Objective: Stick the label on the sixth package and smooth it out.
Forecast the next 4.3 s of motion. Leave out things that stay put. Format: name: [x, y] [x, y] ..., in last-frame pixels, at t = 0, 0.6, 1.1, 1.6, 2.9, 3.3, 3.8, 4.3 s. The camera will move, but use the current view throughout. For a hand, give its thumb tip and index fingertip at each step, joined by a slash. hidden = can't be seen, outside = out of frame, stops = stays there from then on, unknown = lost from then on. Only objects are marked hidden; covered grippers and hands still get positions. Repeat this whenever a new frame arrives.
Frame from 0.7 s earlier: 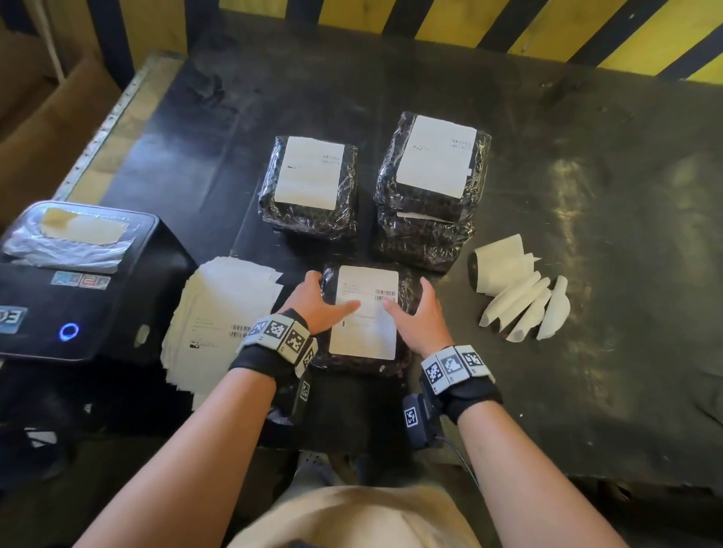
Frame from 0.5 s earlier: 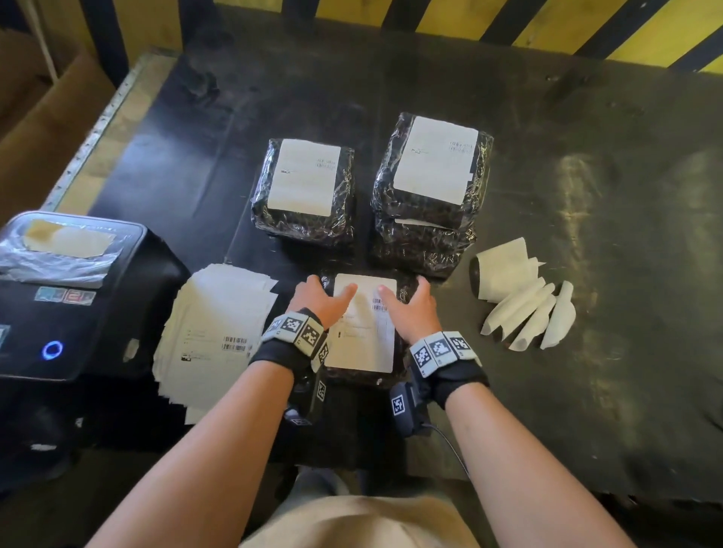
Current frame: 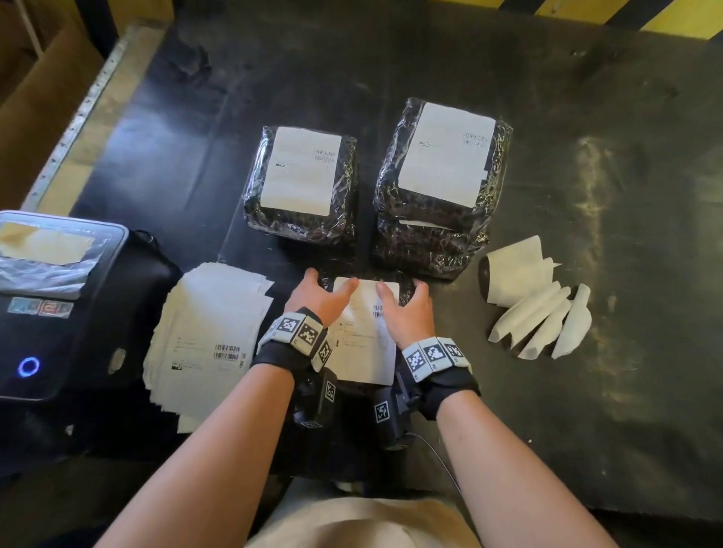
left hand: [353, 279]/[318, 273] [353, 278]/[317, 273] [358, 297]/[319, 291] [350, 313]/[327, 307] [347, 347]/[326, 328] [334, 352]/[323, 335] [334, 370]/[322, 340] [342, 376]/[326, 346]
right hand: [382, 282]/[412, 278] [381, 279]/[406, 279] [375, 293]/[417, 281] [373, 309]/[414, 296] [374, 344]/[409, 333] [383, 354]/[418, 333] [381, 373]/[415, 346] [366, 376]/[407, 348]

